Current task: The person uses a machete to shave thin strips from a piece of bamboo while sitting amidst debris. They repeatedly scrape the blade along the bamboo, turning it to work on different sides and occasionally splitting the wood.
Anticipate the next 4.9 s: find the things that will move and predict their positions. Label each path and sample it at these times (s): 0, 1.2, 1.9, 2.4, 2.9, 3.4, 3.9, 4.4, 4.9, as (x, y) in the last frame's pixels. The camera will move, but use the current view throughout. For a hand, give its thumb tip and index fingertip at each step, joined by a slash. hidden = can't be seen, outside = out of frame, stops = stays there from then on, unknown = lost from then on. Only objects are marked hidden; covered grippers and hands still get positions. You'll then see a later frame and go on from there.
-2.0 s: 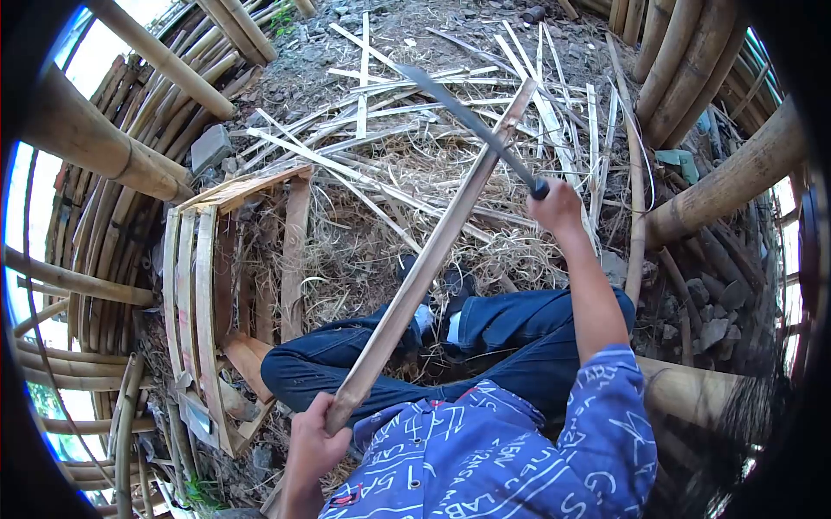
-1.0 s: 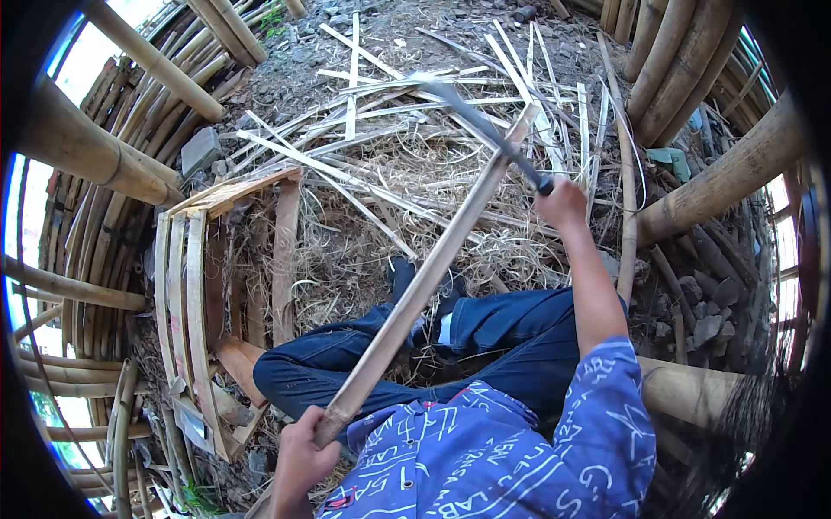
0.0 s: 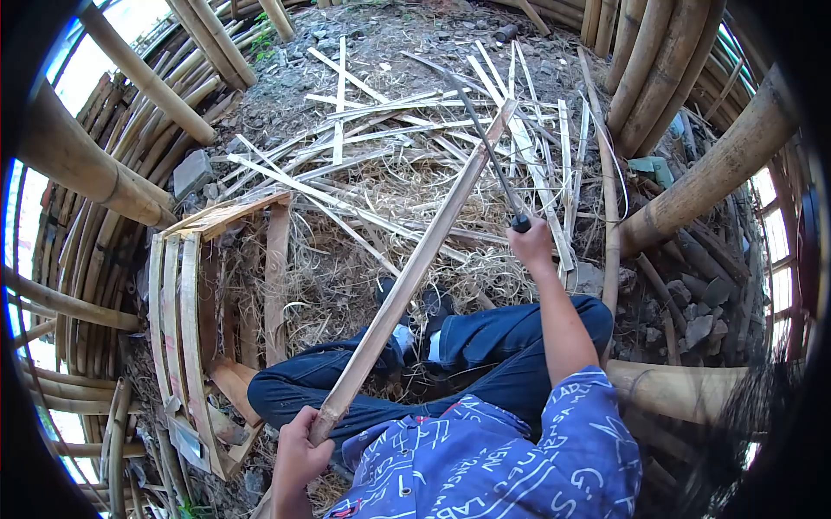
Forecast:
machete with black handle: (484, 140) (480, 156) (509, 146) (538, 222) (449, 260) (460, 259) (456, 269) stops
long flat bamboo strip: (396, 298) (390, 314) (394, 318) (326, 268) (359, 334) (331, 318) (329, 327) (326, 331) (336, 334)
left hand: (327, 436)/(322, 420) (327, 444)/(319, 429) (323, 454)/(316, 438) (289, 427)/(282, 417) (343, 383)/(328, 376) (314, 374)/(300, 363) (302, 392)/(270, 369) (277, 421)/(259, 407) (290, 406)/(278, 419)
right hand: (512, 224)/(516, 226) (507, 219)/(510, 220) (531, 211)/(533, 213) (533, 233)/(537, 242) (458, 318)/(461, 318) (460, 315)/(462, 313) (455, 316)/(458, 317) stops

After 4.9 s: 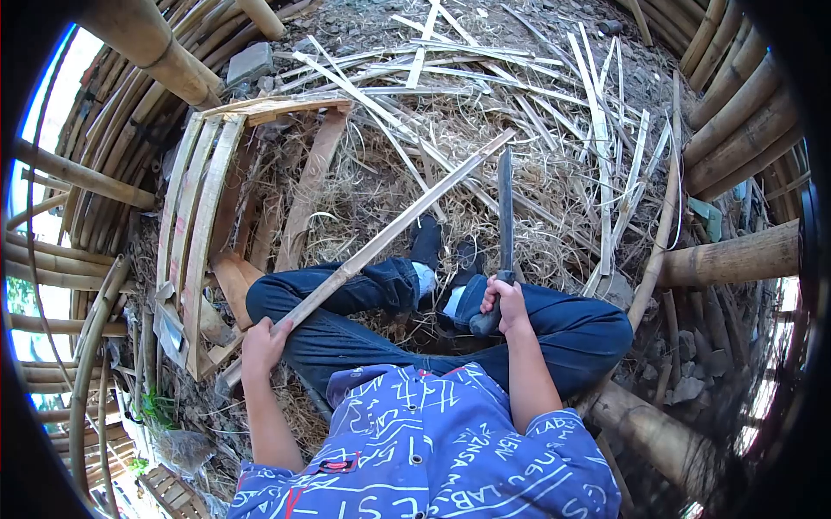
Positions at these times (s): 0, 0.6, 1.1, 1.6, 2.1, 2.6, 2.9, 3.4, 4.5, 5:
machete with black handle: (505, 234) (495, 233) (508, 218) (532, 210) (521, 189) (487, 192) (452, 187) (427, 209) (450, 245) (395, 253)
long flat bamboo strip: (361, 257) (350, 250) (398, 180) (492, 149) (463, 149) (497, 195) (518, 226) (513, 240) (426, 259) (442, 265)
left hand: (288, 320)/(272, 330) (283, 318)/(272, 331) (342, 326)/(338, 323) (394, 330)/(399, 317) (394, 350)/(398, 332) (392, 326)/(377, 316) (381, 328)/(374, 316) (384, 330)/(352, 328) (409, 299)/(386, 292) (413, 329)/(396, 322)
right hand: (489, 280)/(490, 281) (483, 281)/(485, 284) (487, 278)/(487, 277) (495, 294)/(499, 293) (479, 304)/(484, 304) (492, 299)/(499, 297) (506, 292)/(518, 282) (508, 295)/(517, 290) (458, 316)/(465, 318) (437, 311)/(442, 299)

